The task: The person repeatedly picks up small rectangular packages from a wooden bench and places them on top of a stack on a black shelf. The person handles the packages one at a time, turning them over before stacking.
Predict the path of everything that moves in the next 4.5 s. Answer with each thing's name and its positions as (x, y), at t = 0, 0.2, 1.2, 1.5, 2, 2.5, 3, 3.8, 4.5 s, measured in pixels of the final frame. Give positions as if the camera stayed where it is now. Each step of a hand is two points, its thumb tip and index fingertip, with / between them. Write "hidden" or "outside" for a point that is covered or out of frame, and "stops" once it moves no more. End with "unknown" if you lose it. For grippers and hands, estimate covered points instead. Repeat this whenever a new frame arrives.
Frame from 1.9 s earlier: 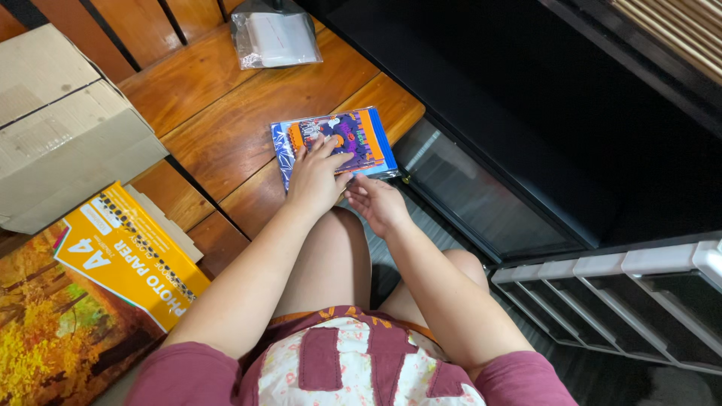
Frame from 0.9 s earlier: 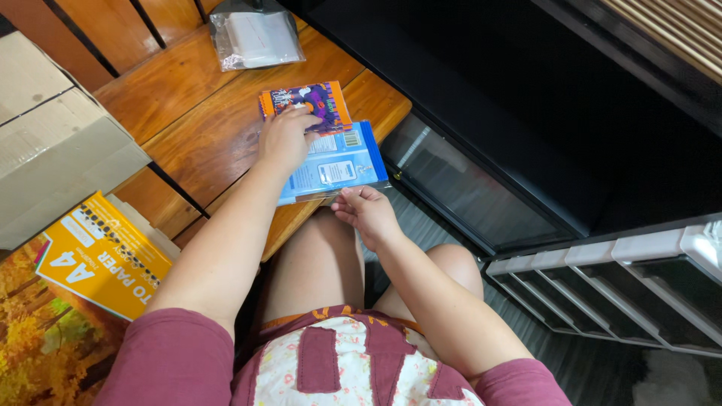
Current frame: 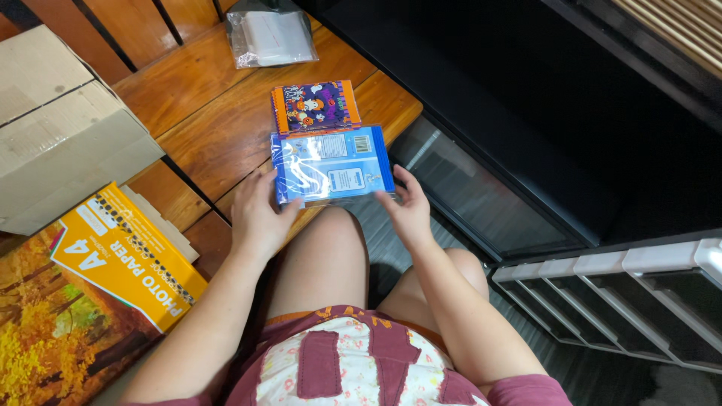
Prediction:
blue plastic-wrapped packet: (332, 166) (331, 167) (336, 183) (389, 120) outside outside outside outside outside
left hand: (300, 202)/(274, 171) (317, 216)/(286, 172) (302, 219)/(289, 192) (321, 177)/(311, 138) outside outside outside outside outside
right hand: (377, 194)/(399, 167) (372, 204)/(392, 170) (391, 207)/(401, 189) (462, 186)/(482, 158) outside outside outside outside outside

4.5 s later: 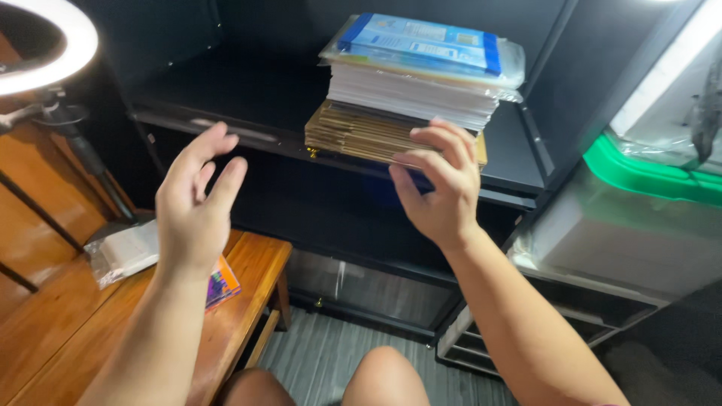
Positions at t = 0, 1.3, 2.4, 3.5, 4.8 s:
purple Halloween packet with orange ends: (219, 282) (219, 282) (161, 306) (174, 302) (175, 274)
left hand: (242, 165)/(224, 131) (186, 335)/(161, 315) (193, 333)/(182, 321) (194, 333)/(181, 323) (182, 306)/(172, 293)
right hand: (391, 162)/(395, 158) (228, 307)/(221, 280) (242, 307)/(240, 292) (238, 306)/(238, 289) (240, 273)/(236, 263)

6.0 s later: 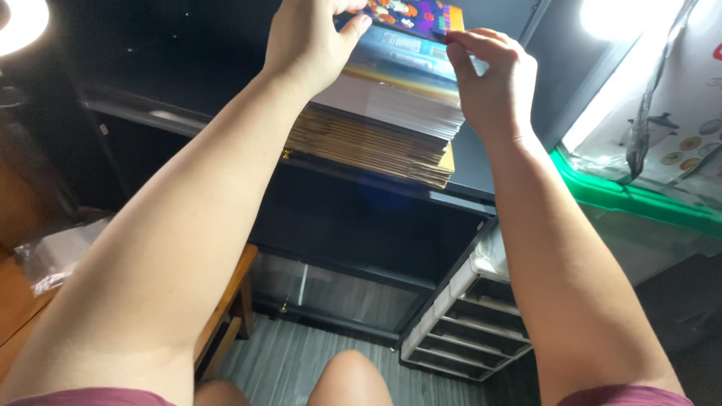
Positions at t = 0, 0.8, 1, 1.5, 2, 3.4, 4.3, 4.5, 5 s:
purple Halloween packet with orange ends: (408, 14) (405, 48) stops
orange Halloween packet with purple ends: (171, 306) (171, 306) (171, 306) (171, 306) (171, 306) (148, 310) stops
left hand: (365, 17)/(361, 6) (368, 47)/(367, 51) (368, 48)/(366, 56) (311, 48)/(311, 33) (213, 274)/(209, 256) (142, 350)/(133, 336) stops
right hand: (453, 46)/(447, 35) (444, 68)/(445, 66) (443, 69)/(445, 66) (440, 71)/(438, 73) (302, 216)/(297, 210) (202, 316)/(196, 298) stops

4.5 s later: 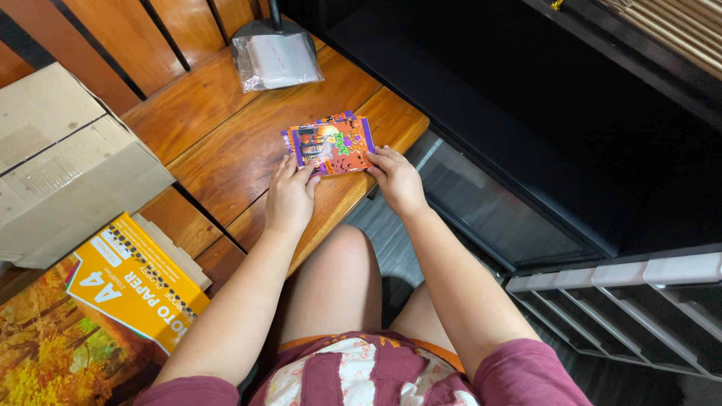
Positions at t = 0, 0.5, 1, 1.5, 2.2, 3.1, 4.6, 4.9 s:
orange Halloween packet with purple ends: (332, 148) (333, 146) (333, 146) (333, 141) (389, 77) hidden outside outside
left hand: (318, 179)/(313, 164) (319, 180)/(314, 164) (318, 178)/(312, 165) (314, 174)/(314, 164) (339, 112)/(340, 95) outside outside outside
right hand: (367, 168)/(366, 152) (368, 168)/(366, 152) (368, 167)/(367, 152) (366, 157)/(365, 149) (426, 105)/(424, 93) outside outside outside

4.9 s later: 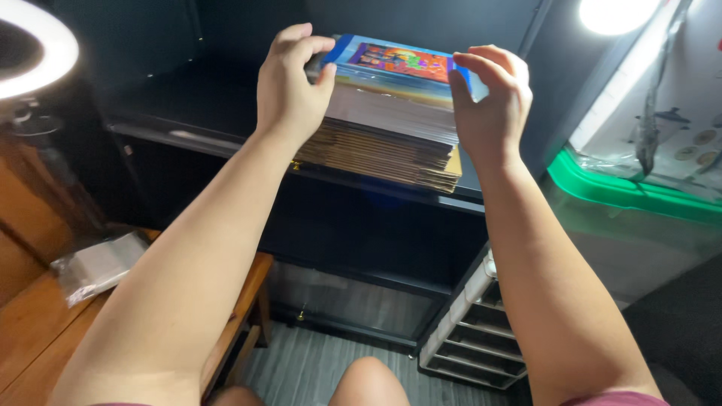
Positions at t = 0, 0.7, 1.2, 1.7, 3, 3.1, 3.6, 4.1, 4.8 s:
left hand: (328, 67)/(330, 44) (163, 331)/(148, 313) (166, 365)/(148, 349) (166, 363)/(159, 349) (168, 361)/(152, 351) (167, 361)/(152, 351) (163, 363)/(154, 352) (164, 362)/(153, 351) (156, 359)/(151, 349)
right hand: (454, 69)/(453, 60) (270, 239)/(261, 233) (228, 323)/(223, 310) (223, 327)/(215, 310) (220, 326)/(216, 315) (220, 326)/(215, 315) (222, 325)/(216, 314) (222, 326)/(216, 315) (218, 317)/(212, 311)

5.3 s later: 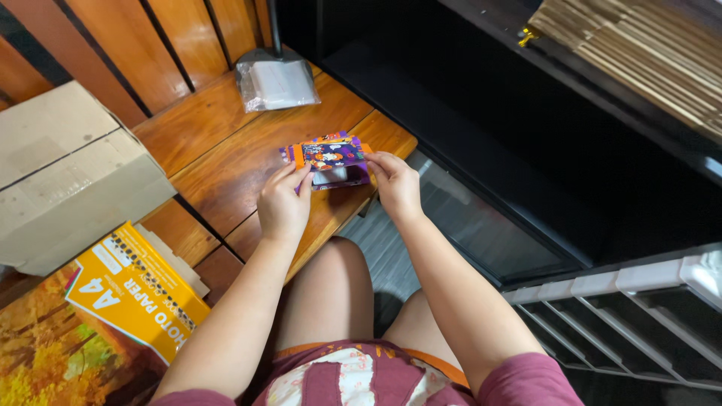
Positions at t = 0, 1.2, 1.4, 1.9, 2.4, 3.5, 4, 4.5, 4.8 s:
purple Halloween packet with orange ends: (329, 153) outside outside outside outside outside hidden hidden hidden
left hand: (309, 176)/(308, 165) outside outside outside outside (419, 127)/(423, 105) (311, 193)/(299, 174) (315, 195)/(309, 181) (315, 197)/(308, 181)
right hand: (369, 161)/(364, 153) outside outside outside outside (584, 89)/(587, 79) (385, 176)/(381, 167) (362, 190)/(362, 170) (358, 185)/(359, 170)

